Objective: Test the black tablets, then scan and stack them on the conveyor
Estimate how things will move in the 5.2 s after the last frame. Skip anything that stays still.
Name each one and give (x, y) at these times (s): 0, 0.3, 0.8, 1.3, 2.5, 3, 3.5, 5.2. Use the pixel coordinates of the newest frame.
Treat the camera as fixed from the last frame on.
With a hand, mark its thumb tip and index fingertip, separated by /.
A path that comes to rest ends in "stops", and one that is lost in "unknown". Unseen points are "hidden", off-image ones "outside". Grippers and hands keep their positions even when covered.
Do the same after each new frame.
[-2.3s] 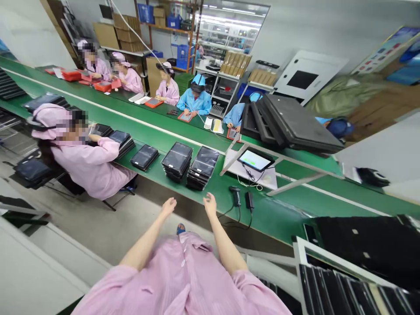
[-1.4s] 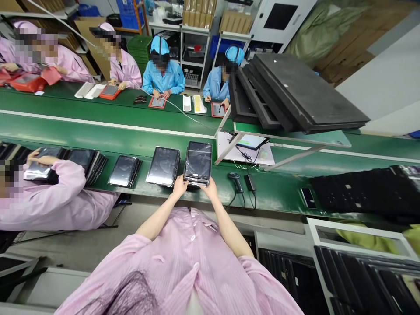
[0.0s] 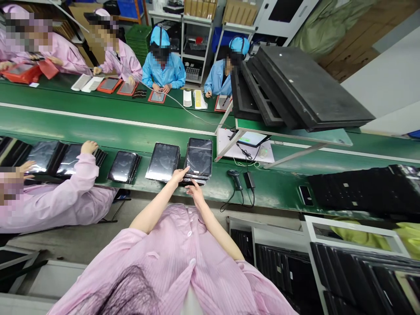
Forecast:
left hand: (189, 166)/(187, 173) (191, 167)/(185, 173) (190, 165)/(185, 171) (188, 167)/(186, 171) (187, 180)/(184, 175) stops
right hand: (190, 187)/(189, 179) (189, 187)/(187, 179) (189, 191)/(189, 179) (200, 192)/(197, 186) (200, 181)/(204, 173) (197, 183)/(205, 173) (198, 183)/(204, 172) (203, 182)/(206, 174)

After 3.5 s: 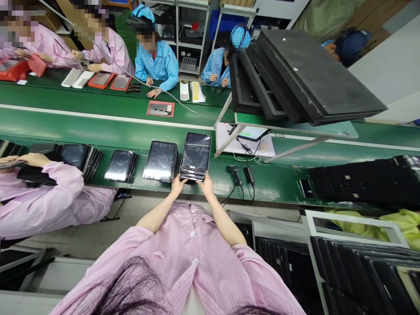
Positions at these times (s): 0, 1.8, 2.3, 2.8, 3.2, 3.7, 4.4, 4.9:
black handheld barcode scanner: (234, 174) (234, 174) (234, 174) (239, 174) (225, 189) (219, 180) stops
right hand: (197, 180)/(203, 169) (203, 179)/(205, 171) (231, 175)/(230, 168) (237, 176)/(239, 175) (224, 192)/(225, 194) (217, 187)/(219, 188) stops

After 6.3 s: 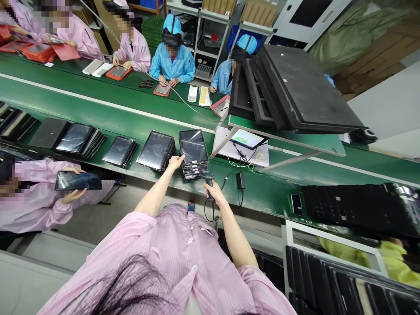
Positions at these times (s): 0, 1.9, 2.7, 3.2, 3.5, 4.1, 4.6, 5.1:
black handheld barcode scanner: (208, 179) (240, 185) stops
left hand: (184, 156)/(183, 162) (183, 158)/(183, 159) (189, 170)/(187, 161) (189, 170)/(187, 162) (191, 173)/(186, 160) (190, 175)/(186, 164) stops
right hand: (203, 183)/(206, 185) (231, 185)/(232, 185) (200, 166)/(205, 153) (202, 168)/(207, 156) (201, 169)/(205, 156) (201, 172)/(205, 160) (200, 175)/(203, 161) (201, 176)/(204, 166)

